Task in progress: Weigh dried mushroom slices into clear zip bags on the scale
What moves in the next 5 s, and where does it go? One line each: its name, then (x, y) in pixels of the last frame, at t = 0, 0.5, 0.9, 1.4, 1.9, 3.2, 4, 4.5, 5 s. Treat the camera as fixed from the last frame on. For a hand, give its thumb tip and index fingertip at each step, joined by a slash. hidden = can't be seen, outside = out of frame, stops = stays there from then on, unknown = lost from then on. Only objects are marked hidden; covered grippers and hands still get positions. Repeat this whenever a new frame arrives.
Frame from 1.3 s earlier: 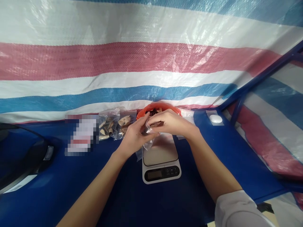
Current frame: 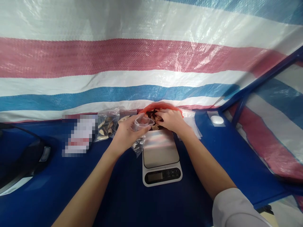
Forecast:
handful of dried mushroom slices: hidden (161, 119) (159, 120) (161, 117) (159, 123) (159, 123) (161, 125) (160, 126) (158, 127)
left hand: (152, 127)/(147, 114) (152, 128)/(147, 114) (153, 128)/(148, 114) (155, 130)/(151, 115) (158, 134)/(155, 116) (156, 132)/(150, 112) (148, 120)/(148, 122) (144, 116)/(145, 117) (147, 119)/(147, 121)
right hand: (158, 119)/(156, 117) (160, 119)/(157, 120) (158, 120)/(157, 118) (158, 122)/(152, 117) (155, 127)/(147, 125) (152, 127)/(150, 132) (153, 128)/(149, 132) unknown

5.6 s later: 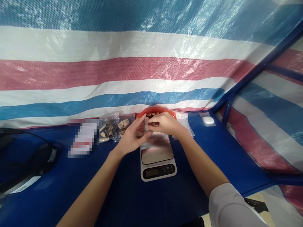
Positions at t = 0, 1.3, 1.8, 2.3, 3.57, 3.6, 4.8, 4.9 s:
clear zip bag: (143, 132) (143, 131) (143, 133) (144, 132) (158, 140) (158, 139) (157, 137) (157, 137)
handful of dried mushroom slices: (154, 124) (153, 123) (149, 128) (152, 126) hidden hidden hidden hidden
left hand: (152, 134)/(148, 115) (152, 132)/(149, 118) (151, 133)/(148, 118) (153, 131)/(149, 119) (144, 144)/(145, 133) (142, 143)/(144, 133) (137, 150)/(136, 139) (137, 150)/(136, 139)
right hand: (150, 126)/(153, 131) (150, 123)/(149, 127) (146, 129)/(146, 134) (148, 128)/(146, 133) (177, 137)/(173, 135) (179, 136)/(175, 134) (177, 144)/(174, 134) (177, 144)/(174, 134)

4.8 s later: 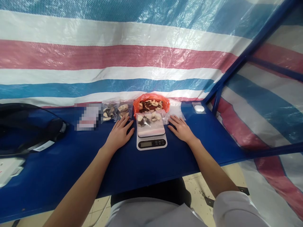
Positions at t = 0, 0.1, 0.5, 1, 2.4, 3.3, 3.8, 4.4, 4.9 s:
left hand: (133, 128)/(133, 121) (133, 128)/(133, 121) (133, 127)/(133, 120) (142, 124)/(144, 117) (152, 108)/(152, 110) (143, 107)/(144, 110) (144, 110)/(144, 113) (141, 110)/(140, 112) (141, 111)/(140, 113)
right hand: (169, 126)/(167, 119) (169, 126)/(167, 119) (169, 125)/(167, 119) (163, 116)/(164, 113) (156, 105)/(154, 104) (156, 108)/(155, 108) (157, 108)/(157, 109) (157, 109)/(157, 110) (157, 110)/(158, 111)

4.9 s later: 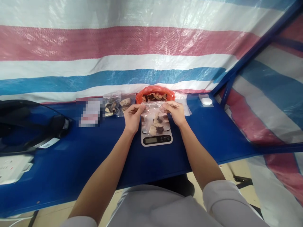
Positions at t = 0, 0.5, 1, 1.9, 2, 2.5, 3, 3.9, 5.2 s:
left hand: (144, 106)/(143, 107) (145, 105)/(144, 107) (146, 106)/(145, 108) (148, 108)/(146, 109) (148, 108)/(146, 110) (150, 108)/(149, 108) (151, 109)/(150, 108) (153, 106)/(151, 107) (157, 106)/(153, 106)
right hand: (162, 104)/(163, 105) (160, 104)/(160, 105) (160, 104)/(161, 105) (157, 106)/(157, 107) (157, 106)/(157, 107) (156, 107)/(156, 109) (156, 108)/(155, 110) (159, 106)/(157, 107) (158, 106)/(157, 107)

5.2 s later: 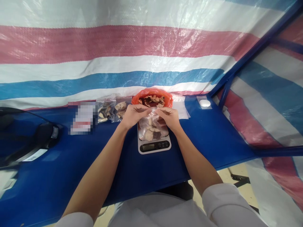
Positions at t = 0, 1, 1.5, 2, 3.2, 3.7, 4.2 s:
clear zip bag: (153, 125) (153, 125) (153, 125) (153, 125) (143, 119) (121, 108) (120, 108)
left hand: (155, 111)/(151, 111) (152, 111)/(150, 111) (150, 112)/(149, 112) (149, 111)/(148, 114) (126, 107)/(129, 108) (110, 113)/(113, 108) (109, 113)/(112, 109)
right hand: (155, 110)/(155, 111) (155, 110)/(156, 111) (156, 110)/(155, 111) (155, 110)/(155, 113) (145, 111)/(145, 109) (120, 99)/(120, 99) (122, 100)/(122, 90)

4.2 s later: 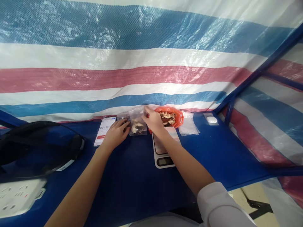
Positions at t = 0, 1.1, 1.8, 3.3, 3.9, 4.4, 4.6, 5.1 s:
left hand: (129, 127)/(131, 123) (132, 125)/(134, 119) (150, 141)/(150, 134) stops
right hand: (141, 116)/(141, 107) (137, 130)/(134, 123) (185, 135)/(181, 129) (184, 136)/(181, 131) (184, 128)/(181, 123) (184, 127)/(182, 126) (186, 126)/(184, 125) (184, 128)/(181, 127)

